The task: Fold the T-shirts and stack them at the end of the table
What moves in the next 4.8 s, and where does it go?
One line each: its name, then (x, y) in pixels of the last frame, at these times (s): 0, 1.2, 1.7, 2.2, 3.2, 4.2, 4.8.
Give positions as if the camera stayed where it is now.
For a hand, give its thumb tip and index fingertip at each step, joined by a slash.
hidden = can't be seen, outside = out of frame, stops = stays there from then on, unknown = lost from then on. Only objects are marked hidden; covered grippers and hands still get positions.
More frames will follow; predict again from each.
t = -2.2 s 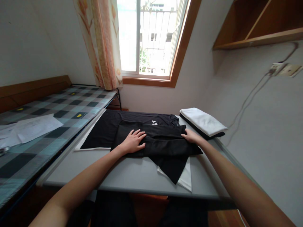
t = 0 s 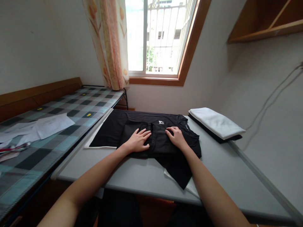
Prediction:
left hand: (149, 145)/(153, 134) (148, 146)/(160, 143) (154, 135)/(158, 133) (152, 142)/(154, 140) (149, 143)/(151, 142) (145, 135)/(142, 127) (148, 140)/(150, 131)
right hand: (166, 131)/(166, 129) (163, 132)/(164, 128) (163, 132)/(164, 129) (163, 131)/(162, 127) (159, 137)/(159, 130) (153, 140)/(151, 132) (150, 148)/(146, 138)

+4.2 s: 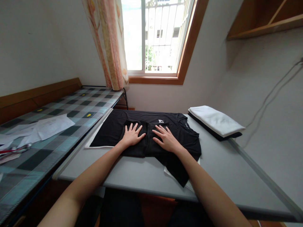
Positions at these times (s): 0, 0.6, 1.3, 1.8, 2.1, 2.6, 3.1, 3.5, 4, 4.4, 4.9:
plain black T-shirt: (147, 139) (148, 139) (148, 139) (147, 139) (147, 139) (148, 139) (149, 138) (153, 137) (165, 132) (159, 137) (157, 137)
left hand: (145, 135)/(142, 126) (148, 139)/(150, 130) (151, 144)/(152, 133) (143, 131)/(141, 124) (141, 132)/(139, 124) (154, 145)/(157, 136) (152, 145)/(154, 139) (152, 142)/(153, 136) (156, 149)/(159, 138) (144, 125)/(143, 121) (151, 130)/(151, 126)
right hand: (153, 139)/(151, 132) (150, 147)/(145, 137) (157, 135)/(157, 129) (156, 137)/(157, 130) (157, 136)/(158, 129) (168, 131)/(170, 135) (164, 132)/(166, 134) (168, 132)/(168, 128) (183, 118)/(182, 115) (150, 122)/(151, 120) (160, 129)/(162, 124)

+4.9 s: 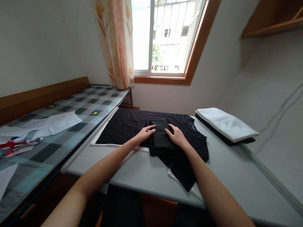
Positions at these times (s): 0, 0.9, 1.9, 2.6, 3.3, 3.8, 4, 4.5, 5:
plain black T-shirt: (162, 138) (159, 138) (166, 134) (162, 133) stops
left hand: (156, 131)/(156, 127) (152, 133)/(151, 124) (152, 131)/(149, 135) (149, 128)/(145, 133) (148, 128)/(146, 125) (148, 131)/(145, 125) (148, 128)/(148, 124) (147, 128)/(144, 123) (150, 136)/(145, 122)
right hand: (166, 130)/(168, 125) (161, 147)/(160, 131) (179, 131)/(183, 134) (176, 130)/(178, 132) (179, 129)/(178, 130) (179, 132)/(179, 131) (178, 128)/(175, 127) (179, 130)/(179, 128) (177, 130)/(179, 128)

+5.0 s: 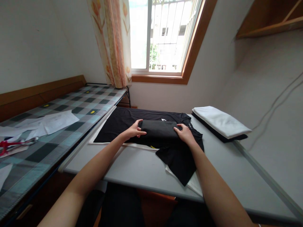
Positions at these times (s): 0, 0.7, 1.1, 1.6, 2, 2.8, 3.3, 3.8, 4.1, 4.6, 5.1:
left hand: (147, 134)/(143, 121) (147, 130)/(144, 125) (146, 127)/(146, 123) (147, 132)/(144, 123) (146, 135)/(146, 122) (145, 134)/(145, 125) (153, 135)/(155, 127) (153, 134)/(153, 128) (163, 130)/(162, 124) (157, 130)/(154, 123) (160, 133)/(157, 124)
right hand: (174, 128)/(176, 126) (174, 130)/(178, 130) (172, 126)/(171, 124) (173, 128)/(173, 126) (173, 129)/(174, 127) (174, 129)/(175, 128) (158, 130)/(160, 123) (159, 131)/(164, 125) (163, 131)/(164, 125) (172, 129)/(173, 125) (163, 128)/(165, 123)

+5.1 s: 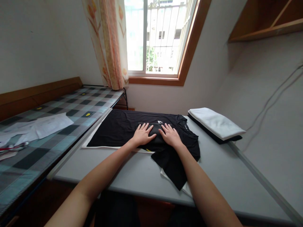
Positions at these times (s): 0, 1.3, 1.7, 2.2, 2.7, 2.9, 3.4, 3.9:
plain black T-shirt: (157, 135) (155, 133) (157, 134) (157, 134) (156, 134) (156, 134) (159, 130) (181, 124)
left hand: (156, 135)/(153, 126) (140, 126)/(138, 124) (143, 129)/(137, 120) (143, 135)/(143, 126) (142, 135)/(142, 127) (141, 132)/(143, 127) (140, 131)/(144, 122) (161, 123)/(165, 121)
right hand: (159, 130)/(162, 125) (170, 131)/(173, 135) (172, 129)/(172, 134) (171, 132)/(170, 132) (168, 133)/(169, 132) (169, 134)/(171, 129) (173, 130)/(174, 124) (195, 126)/(195, 120)

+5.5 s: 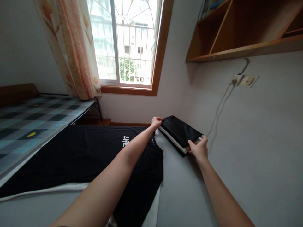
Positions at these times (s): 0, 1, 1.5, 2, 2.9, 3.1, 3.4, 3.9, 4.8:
left hand: (161, 122)/(164, 120) (154, 136)/(153, 130) (117, 158)/(122, 148) (89, 155)/(91, 147) (90, 179)/(94, 175) (86, 177)/(89, 171) (79, 183)/(83, 176) (92, 182)/(95, 181) (22, 164)/(16, 166)

